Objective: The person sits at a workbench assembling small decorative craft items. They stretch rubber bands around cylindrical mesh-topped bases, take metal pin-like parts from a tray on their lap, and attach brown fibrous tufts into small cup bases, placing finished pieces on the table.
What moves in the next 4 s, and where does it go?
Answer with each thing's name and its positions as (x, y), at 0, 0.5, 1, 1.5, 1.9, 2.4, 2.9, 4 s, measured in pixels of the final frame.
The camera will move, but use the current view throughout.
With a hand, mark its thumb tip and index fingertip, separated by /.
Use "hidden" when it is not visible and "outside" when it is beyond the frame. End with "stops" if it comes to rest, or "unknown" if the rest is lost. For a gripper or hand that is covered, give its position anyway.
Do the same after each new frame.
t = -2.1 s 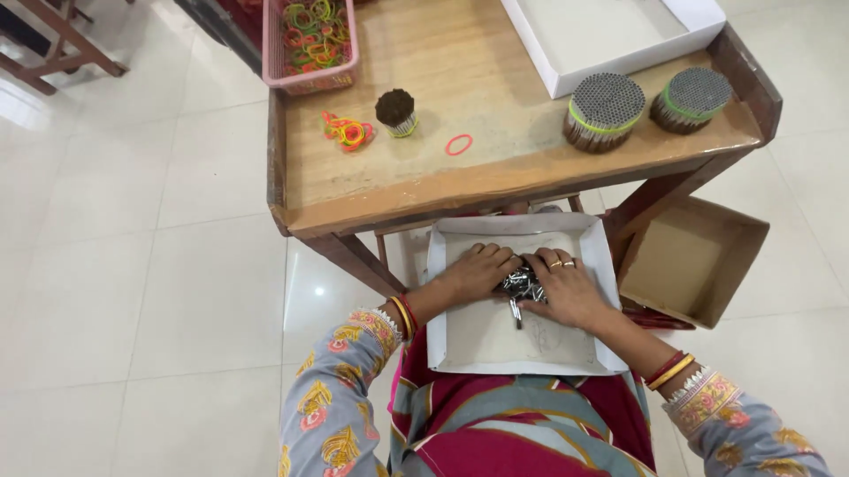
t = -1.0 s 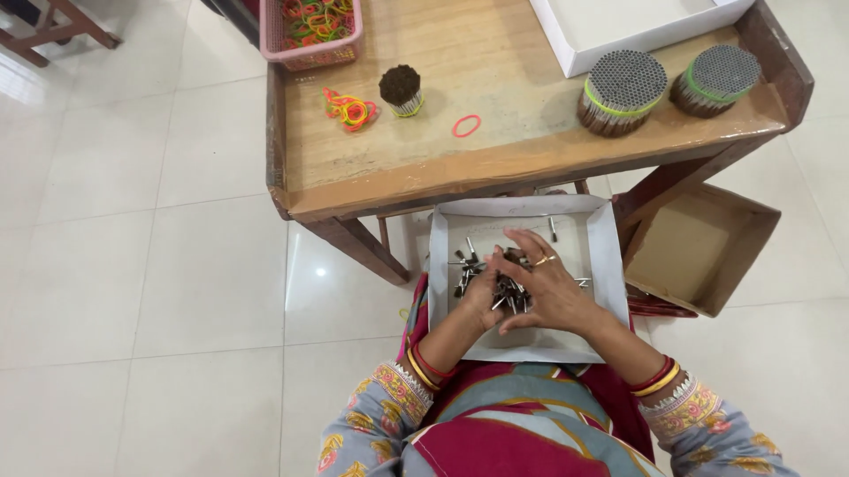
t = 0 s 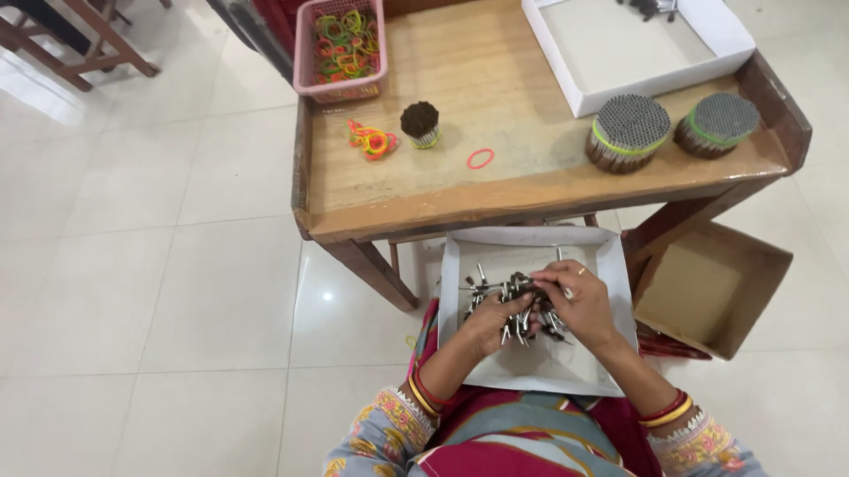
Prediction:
bunch of metal pins with brown bristle tufts: (519, 307) (522, 313) (523, 308) (525, 321) (521, 311) (524, 311) (522, 324) (537, 313)
left hand: (531, 299)/(535, 290) (534, 309)/(536, 294) (527, 315)/(518, 278) (533, 310)/(535, 293) (534, 322)/(522, 279) (525, 295)/(537, 293) (534, 314)/(538, 295) (510, 310)/(531, 285)
right hand: (534, 294)/(530, 282) (513, 345)/(502, 270) (525, 308)/(513, 292) (515, 348)/(501, 284) (518, 318)/(508, 299) (532, 303)/(529, 289) (514, 348)/(498, 291) (572, 296)/(555, 281)

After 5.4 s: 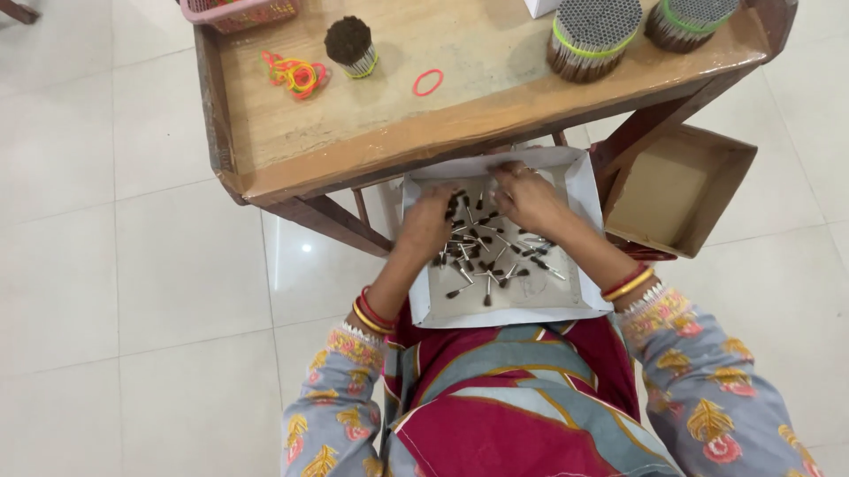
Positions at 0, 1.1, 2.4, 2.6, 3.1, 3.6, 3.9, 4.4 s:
bunch of metal pins with brown bristle tufts: (459, 220) (489, 249) (485, 242) (497, 256) (483, 246) (492, 256) (485, 243) (485, 257)
left hand: (450, 218)/(459, 188) (482, 219)/(497, 223) (500, 234)/(498, 216) (503, 244)/(502, 221) (502, 239)/(500, 220) (505, 250)/(503, 218) (504, 243)/(500, 215) (498, 254)/(475, 200)
right hand: (492, 197)/(488, 180) (491, 257)/(481, 219) (513, 230)/(504, 218) (489, 283)/(472, 224) (515, 230)/(504, 219) (489, 279)/(471, 232) (509, 235)/(498, 223) (477, 260)/(465, 241)

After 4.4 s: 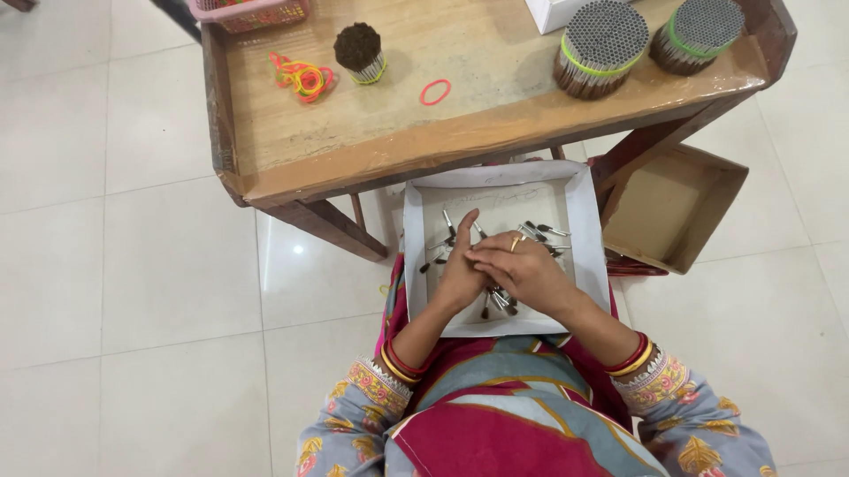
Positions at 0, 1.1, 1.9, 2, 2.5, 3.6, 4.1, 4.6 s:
bunch of metal pins with brown bristle tufts: (488, 272) (489, 267) (453, 230) (457, 231) (466, 266) (490, 260) (474, 241) (488, 251)
left hand: (500, 270)/(480, 215) (501, 262)/(489, 216) (445, 225)/(447, 220) (445, 229)/(448, 225) (458, 272)/(454, 268) (506, 249)/(507, 234) (499, 241)/(494, 227) (500, 258)/(502, 230)
right hand: (481, 275)/(470, 255) (484, 268)/(472, 256) (480, 221)/(486, 209) (480, 229)/(477, 219) (478, 269)/(472, 260) (480, 286)/(464, 222) (502, 240)/(486, 230) (556, 222)/(550, 203)

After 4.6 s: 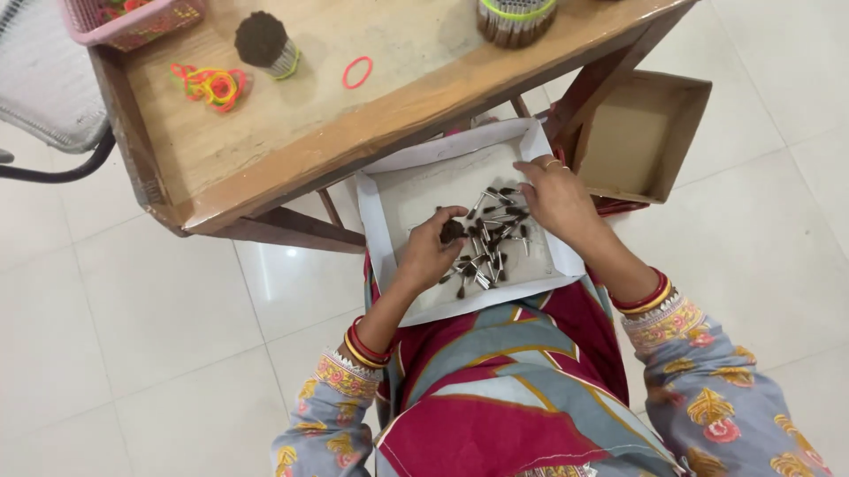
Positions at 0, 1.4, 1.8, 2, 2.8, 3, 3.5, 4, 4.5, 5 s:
bunch of metal pins with brown bristle tufts: (452, 233) (468, 245) (477, 254) (484, 256) (461, 248) (457, 255) (446, 226) (461, 259) (446, 235) (457, 244)
left hand: (465, 239)/(462, 209) (466, 216)/(473, 213) (466, 265)/(480, 234) (477, 254)/(478, 248) (471, 239)/(469, 220) (467, 244)/(467, 219) (469, 227)/(465, 207) (471, 242)/(472, 212) (463, 231)/(461, 214) (468, 254)/(454, 203)
right hand: (516, 191)/(507, 171) (466, 267)/(452, 221) (475, 276)/(459, 210) (478, 236)/(467, 208) (456, 279)/(437, 209) (452, 283)/(423, 226) (476, 223)/(461, 213) (455, 282)/(425, 227) (476, 233)/(458, 220) (455, 267)/(439, 235)

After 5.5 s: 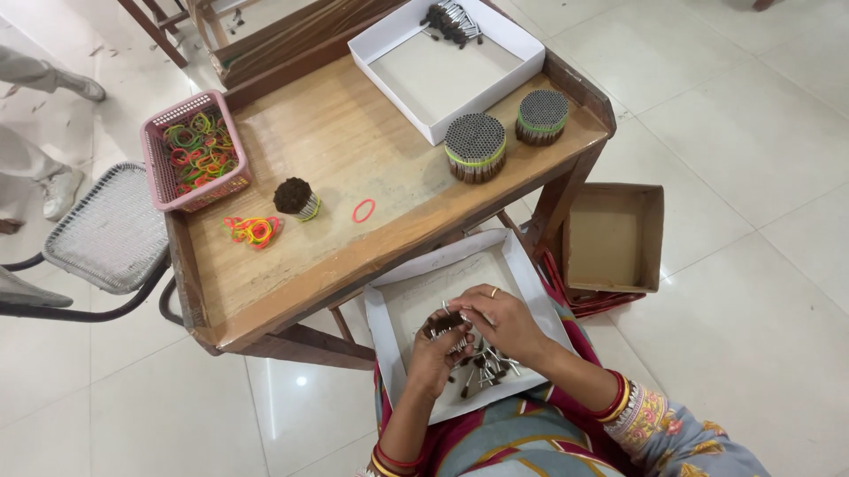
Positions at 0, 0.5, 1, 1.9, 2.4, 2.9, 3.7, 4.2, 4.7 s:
bunch of metal pins with brown bristle tufts: (447, 329) (452, 334) (463, 361) (458, 350) (457, 347) (452, 338) (465, 362) (425, 337) (386, 345)
left hand: (463, 327)/(460, 313) (469, 333)/(467, 322) (468, 338)/(465, 310) (470, 341)/(443, 294) (476, 350)/(435, 292) (468, 343)/(434, 292) (464, 337)/(468, 314) (434, 333)/(431, 320) (402, 334)/(396, 328)
right hand: (465, 315)/(449, 302) (463, 324)/(450, 314) (458, 382)/(423, 336) (448, 350)/(437, 343) (451, 344)/(441, 336) (456, 354)/(446, 350) (461, 384)/(419, 339) (438, 329)/(432, 312) (432, 316)/(442, 306)

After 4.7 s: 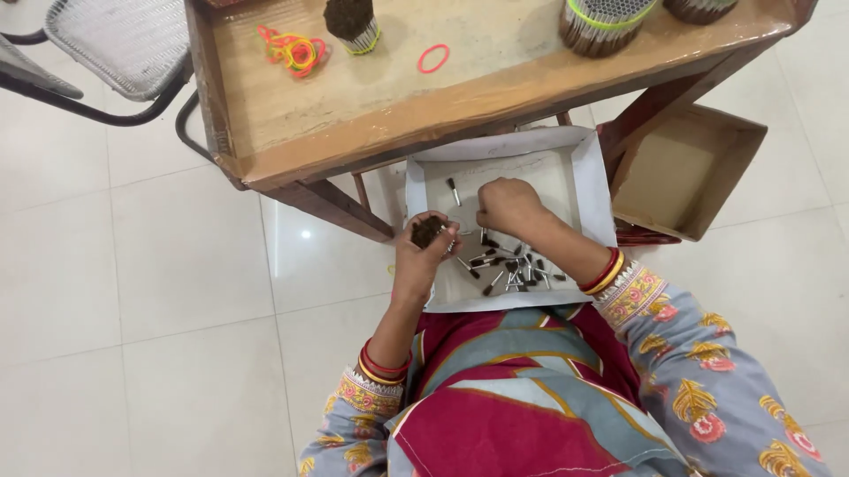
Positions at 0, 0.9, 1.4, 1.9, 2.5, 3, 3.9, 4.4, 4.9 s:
bunch of metal pins with brown bristle tufts: (428, 233) (445, 243) (503, 250) (546, 259) (498, 238) (503, 249) (464, 231) (481, 231) (467, 228)
left hand: (449, 227)/(443, 219) (469, 240)/(457, 233) (493, 261)/(493, 257) (543, 270)/(542, 264) (513, 233)/(516, 218) (514, 245)/(513, 201) (479, 225)/(476, 211) (503, 232)/(493, 220) (485, 235)/(477, 204)
right hand: (479, 215)/(491, 207) (473, 229)/(473, 228) (529, 271)/(529, 256) (554, 212)/(552, 204) (494, 276)/(490, 203) (493, 279)/(475, 219) (508, 217)/(528, 208) (500, 229)/(501, 224) (495, 233)/(483, 227)

